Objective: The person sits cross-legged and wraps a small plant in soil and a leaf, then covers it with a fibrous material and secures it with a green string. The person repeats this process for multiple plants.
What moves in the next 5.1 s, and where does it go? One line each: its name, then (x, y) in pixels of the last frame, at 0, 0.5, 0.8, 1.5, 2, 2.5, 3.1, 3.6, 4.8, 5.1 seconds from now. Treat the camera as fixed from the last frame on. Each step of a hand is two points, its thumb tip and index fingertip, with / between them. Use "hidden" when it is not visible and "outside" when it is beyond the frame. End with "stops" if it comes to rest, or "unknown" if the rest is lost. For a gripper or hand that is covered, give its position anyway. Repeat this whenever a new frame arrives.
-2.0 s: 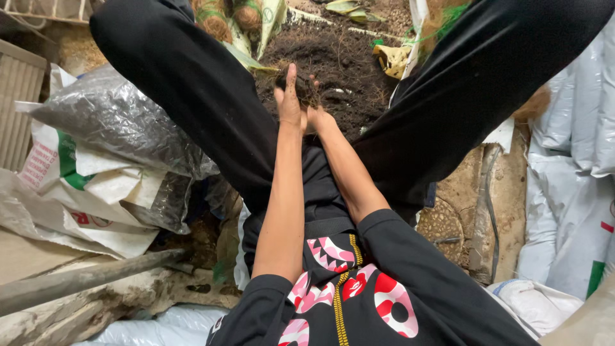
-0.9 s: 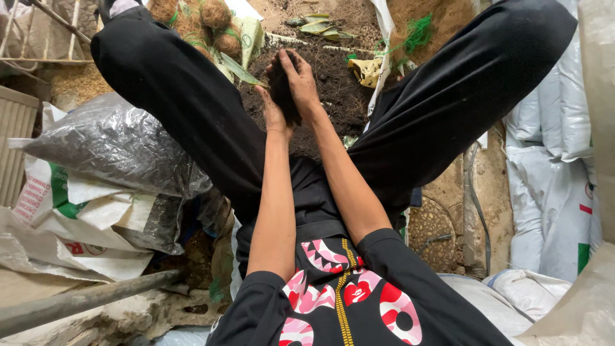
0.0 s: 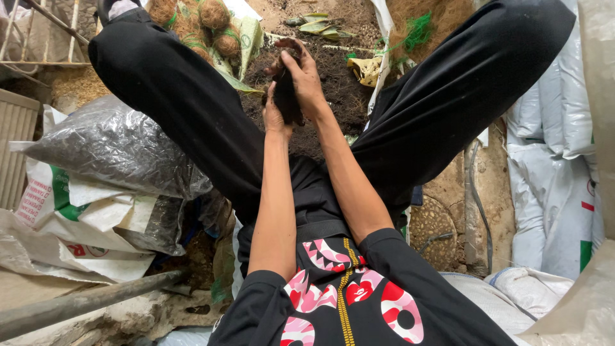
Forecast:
small snake plant with soil root ball: (279, 90) (275, 95) (277, 93) (265, 93) (275, 93) (284, 96) (287, 94) (277, 85) (267, 93) (272, 100)
left hand: (271, 83)/(282, 79) (264, 84)/(279, 72) (272, 82)/(278, 70) (274, 81)/(275, 84) (291, 76)/(281, 86) (299, 80)/(285, 85) (302, 85)/(288, 94) (296, 85)/(276, 79) (252, 87)/(261, 84) (265, 86)/(275, 83)
right hand: (285, 54)/(279, 46) (269, 74)/(273, 69) (279, 67)/(278, 65) (292, 64)/(268, 69) (291, 75)/(274, 87) (296, 74)/(284, 92) (297, 77)/(286, 94) (316, 72)/(280, 76) (290, 153)/(287, 138) (302, 78)/(306, 77)

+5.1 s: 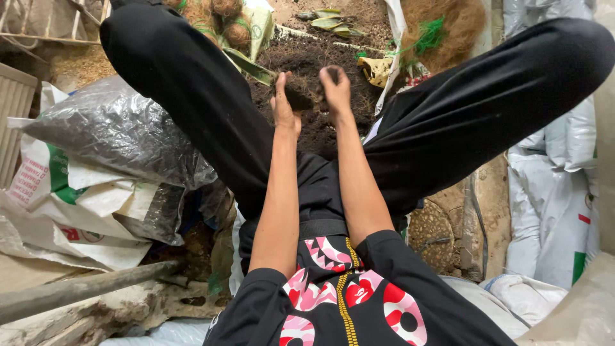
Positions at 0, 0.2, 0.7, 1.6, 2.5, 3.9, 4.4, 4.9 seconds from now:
small snake plant with soil root ball: (286, 91) (295, 88) (298, 83) (296, 84) (290, 92) (301, 85) (273, 85) (275, 83)
left hand: (281, 76)/(289, 74) (299, 79)/(295, 76) (280, 78)/(299, 75) (276, 77)/(298, 67) (283, 84)/(294, 80) (317, 74)/(303, 69) (289, 78)/(267, 75) (294, 83)/(265, 78)
right hand: (318, 72)/(321, 71) (334, 47)/(330, 52) (309, 46)/(304, 48) (305, 46)/(293, 50) (294, 66)/(290, 60) (314, 68)/(297, 79) (308, 71)/(304, 60) (283, 125)/(290, 94)

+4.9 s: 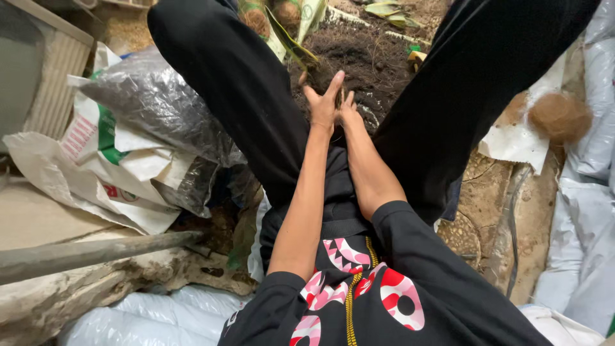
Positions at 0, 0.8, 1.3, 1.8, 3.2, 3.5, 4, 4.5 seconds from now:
small snake plant with soil root ball: (319, 75) (328, 76) (345, 73) (341, 76) (327, 81) (320, 81) (345, 85) (358, 90)
left hand: (339, 77)/(309, 68) (333, 70)/(328, 63) (340, 72)/(353, 62) (327, 65)/(349, 53) (322, 70)/(334, 69) (336, 67)/(333, 69) (362, 69)/(349, 77) (379, 78)/(365, 83)
right hand: (320, 117)/(332, 84) (360, 58)/(366, 56) (367, 31)/(357, 32) (364, 34)/(346, 36) (333, 58)/(326, 59) (364, 53)/(329, 56) (365, 58)/(328, 50) (392, 55)/(346, 44)

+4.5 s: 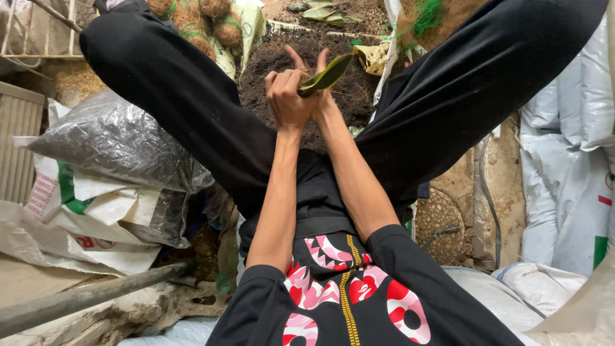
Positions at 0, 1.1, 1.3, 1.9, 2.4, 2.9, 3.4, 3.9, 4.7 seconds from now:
small snake plant with soil root ball: (306, 89) (235, 58) (251, 63) (253, 58) (263, 54) (278, 63) (273, 66) (276, 64) (273, 78)
left hand: (321, 75)/(309, 82) (242, 48)/(234, 49) (239, 52)/(247, 53) (242, 44)/(253, 47) (246, 42)/(251, 47) (269, 55)/(285, 64) (263, 55)/(283, 56) (279, 56)/(282, 59) (273, 66)/(275, 63)
right hand: (331, 51)/(286, 48) (277, 82)/(292, 66) (259, 96)/(270, 74) (284, 101)/(291, 99) (317, 8)/(307, 16) (293, 46)/(294, 45) (272, 54)/(274, 48) (284, 46)/(287, 43) (309, 59)/(311, 55)

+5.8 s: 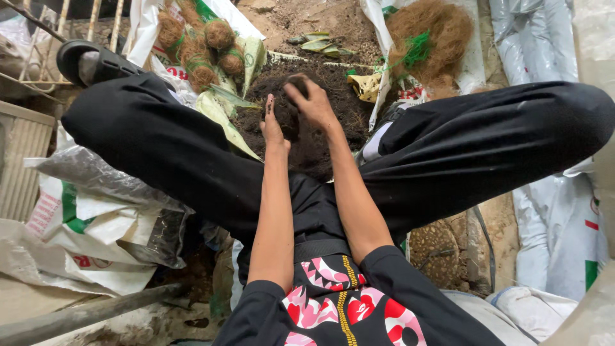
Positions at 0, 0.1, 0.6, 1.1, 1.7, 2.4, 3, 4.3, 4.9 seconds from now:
small snake plant with soil root ball: (281, 112) (281, 111) (276, 117) (267, 112) (278, 118) (270, 114) (317, 121) (273, 122) (281, 124)
left hand: (269, 98)/(269, 109) (267, 98)/(279, 95) (271, 102)/(272, 101) (278, 103)/(258, 116) (264, 101)/(274, 96) (282, 108)/(276, 101) (334, 107)/(325, 110) (292, 115)/(281, 114) (296, 117)/(286, 115)
right hand: (290, 95)/(295, 85) (286, 109)/(283, 93) (292, 152)/(292, 121) (303, 144)/(301, 137) (285, 105)/(277, 94) (308, 103)/(285, 95) (323, 95)/(309, 112) (312, 110)/(314, 111) (296, 169)/(297, 148)

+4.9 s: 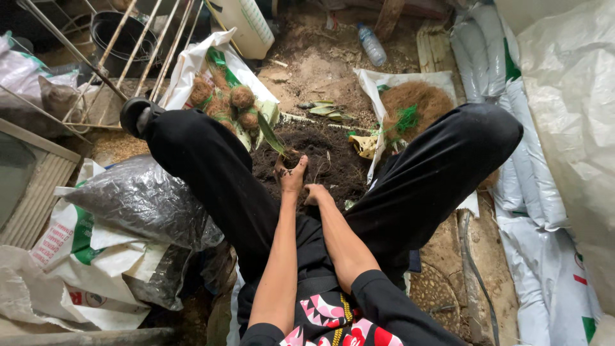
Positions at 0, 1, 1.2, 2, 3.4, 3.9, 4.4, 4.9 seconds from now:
left hand: (303, 155)/(295, 153) (282, 150)/(284, 158) (280, 151)/(282, 160) (294, 152)/(274, 163) (282, 153)/(292, 151) (279, 149)/(286, 149) (291, 149)/(286, 153) (301, 146)/(293, 149)
right hand: (299, 206)/(301, 188) (304, 157)/(296, 145) (307, 149)/(302, 140) (301, 184)/(303, 174) (288, 141)/(289, 138) (306, 137)/(300, 138) (297, 146)/(286, 151) (297, 148)/(285, 158)

